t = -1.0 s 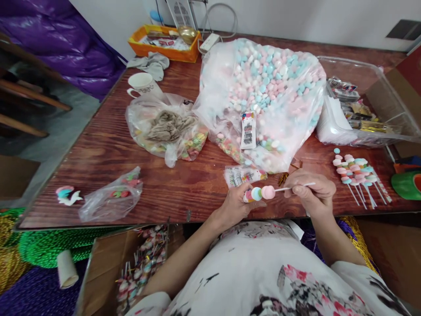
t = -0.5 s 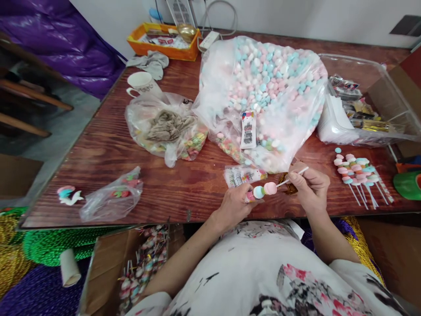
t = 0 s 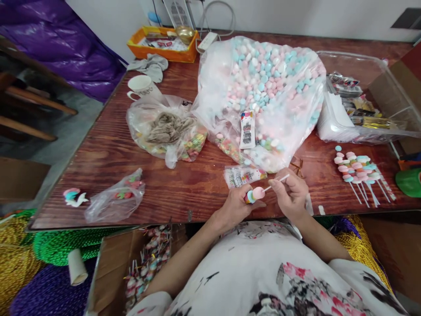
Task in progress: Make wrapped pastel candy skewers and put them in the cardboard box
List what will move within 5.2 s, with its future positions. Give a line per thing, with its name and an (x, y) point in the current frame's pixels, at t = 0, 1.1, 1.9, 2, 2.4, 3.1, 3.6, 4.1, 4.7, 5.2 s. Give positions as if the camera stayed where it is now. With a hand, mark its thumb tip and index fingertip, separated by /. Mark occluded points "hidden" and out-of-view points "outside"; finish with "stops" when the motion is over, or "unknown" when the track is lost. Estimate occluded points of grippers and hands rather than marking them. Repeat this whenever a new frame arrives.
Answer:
pastel candy skewer: (254, 195) (252, 196) (250, 200) (250, 200) (248, 199) (240, 208) (244, 210) (238, 206) (245, 206) (240, 203)
clear printed candy wrapper: (248, 198) (246, 200) (242, 210) (242, 209) (240, 204) (234, 214) (241, 212) (242, 203) (245, 204) (240, 203)
left hand: (264, 205)/(253, 201) (258, 207)/(258, 186) (253, 235)/(248, 221) (255, 230)/(246, 218) (256, 213)/(249, 206) (245, 236)/(245, 218) (255, 228)/(259, 197) (251, 213)/(253, 207) (249, 193)/(250, 206) (242, 185)/(247, 191)
right hand: (273, 181)/(275, 190) (273, 180)/(275, 187) (273, 180)/(275, 180) (273, 181)/(276, 182) (269, 181)/(272, 184) (263, 194)/(264, 196) (262, 196)/(263, 199) (257, 193)/(253, 194) (254, 191)/(255, 193) (250, 193)/(253, 189)

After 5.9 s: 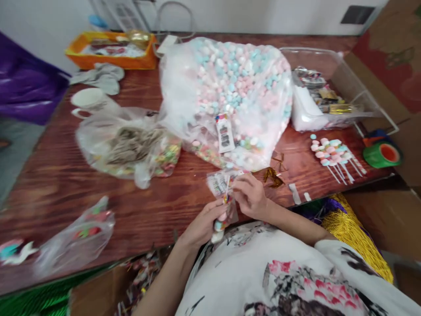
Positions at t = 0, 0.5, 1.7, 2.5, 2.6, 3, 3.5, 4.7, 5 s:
pastel candy skewer: (221, 221) hidden (239, 206) (246, 205) (240, 206) (223, 209) (214, 216) (214, 221) (217, 221)
clear printed candy wrapper: (222, 219) hidden (241, 204) (246, 205) (240, 206) (223, 209) (214, 216) (214, 221) (217, 221)
gold twist tie: hidden hidden hidden (260, 188) (256, 193) (239, 212) hidden hidden hidden
left hand: (231, 206)/(225, 218) (244, 213)/(241, 218) (244, 204)/(247, 205) (252, 195)/(253, 192) (248, 195)/(250, 194) (229, 196)/(230, 193) (220, 201)/(221, 200) (219, 208)/(221, 208) (223, 207)/(225, 207)
right hand: (234, 195)/(229, 195) (246, 205)/(248, 207) (279, 161)/(278, 164) (268, 179)/(266, 184) (258, 186)/(254, 191) (250, 190)/(247, 193) (249, 217)/(251, 217) (253, 206)/(251, 207) (247, 207)/(247, 209)

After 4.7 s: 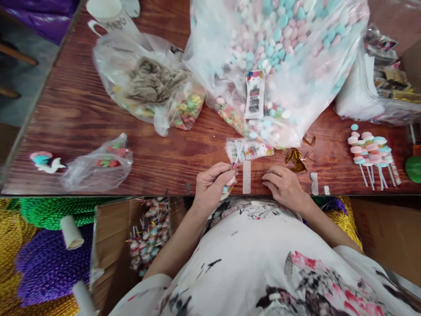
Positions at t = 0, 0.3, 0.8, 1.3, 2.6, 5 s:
pastel candy skewer: (228, 185) (231, 186) (240, 178) (241, 177) (230, 206) hidden
clear printed candy wrapper: (228, 185) (231, 186) (241, 177) (242, 175) (230, 206) hidden
gold twist tie: hidden hidden (242, 164) (249, 164) (255, 194) hidden
left hand: (234, 174)/(236, 174) (239, 174)/(240, 174) (249, 171)/(249, 182) (248, 169)/(245, 183) (253, 208)/(251, 206) unknown
right hand: (266, 181)/(263, 182) (259, 181)/(258, 183) (258, 177)/(246, 176) (253, 171)/(251, 167) (264, 206)/(260, 208) (275, 164)/(267, 161)

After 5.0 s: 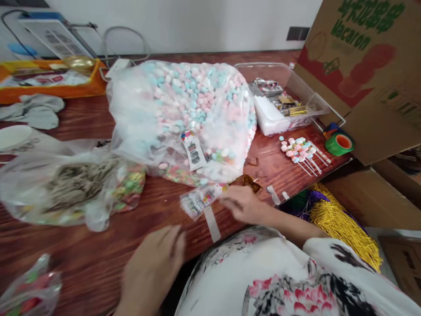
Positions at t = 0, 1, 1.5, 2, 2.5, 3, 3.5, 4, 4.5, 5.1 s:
pink and orange candy skewer: hidden hidden hidden hidden hidden hidden hidden (270, 144) (263, 165) (250, 206)
right hand: (225, 205)/(218, 206) (316, 144)/(312, 146) (304, 129)/(304, 131) (304, 127)/(304, 130) (303, 128)/(302, 129) (301, 128)/(300, 132) (299, 131)/(298, 135) (291, 140)/(291, 141) unknown

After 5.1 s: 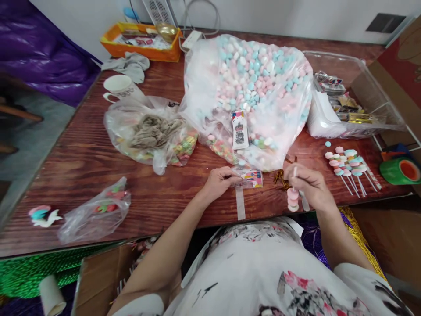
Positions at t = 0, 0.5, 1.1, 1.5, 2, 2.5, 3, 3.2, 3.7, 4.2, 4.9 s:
pink and orange candy skewer: (293, 199) (261, 203) (275, 195) (270, 179) (260, 179) (259, 188) (257, 189) (253, 189) (250, 194) stops
clear printed candy wrapper: (249, 177) (240, 178) (234, 178) (236, 183) (233, 187) (236, 195) (238, 196) (240, 196) (239, 200) (238, 201) (237, 203)
left hand: (241, 179)/(241, 180) (244, 180)/(242, 184) (237, 184)/(236, 186) (232, 187)/(235, 190) (232, 192)/(230, 196) (235, 197)/(235, 200) (238, 202)/(242, 202) (242, 201)/(241, 194) (257, 203)/(244, 201) (253, 203)/(251, 187) (242, 205)/(242, 200)
right hand: (290, 180)/(291, 188) (246, 186)/(255, 195) (301, 172)/(299, 172) (305, 168)/(305, 172) (291, 171)/(291, 174) (290, 176)/(290, 178) (282, 174)/(283, 176) (280, 176)/(281, 179) (274, 182)/(280, 184) (268, 184)/(274, 186) (270, 176)/(273, 174)

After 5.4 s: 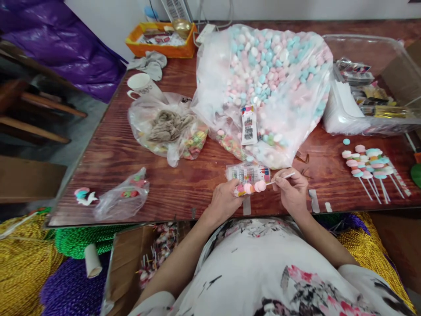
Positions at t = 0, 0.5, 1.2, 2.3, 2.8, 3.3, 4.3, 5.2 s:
pink and orange candy skewer: (251, 188) (252, 193) (252, 200) (254, 196) (258, 195) (264, 193) (251, 212) (262, 180)
clear printed candy wrapper: (238, 191) (242, 198) (246, 206) (244, 206) (249, 201) (256, 203) (243, 218) (213, 183)
left hand: (248, 193)/(239, 196) (261, 209)/(255, 200) (261, 221)/(256, 210) (258, 214)/(257, 202) (267, 216)/(258, 210) (262, 215)/(269, 182) (260, 245)/(247, 231) (232, 192)/(226, 162)
right hand: (276, 177)/(282, 182) (274, 181)/(280, 182) (271, 186)/(277, 188) (276, 176)/(282, 181) (276, 171)/(281, 175) (279, 168)/(285, 173) (273, 190)/(271, 187) (281, 158)/(285, 163)

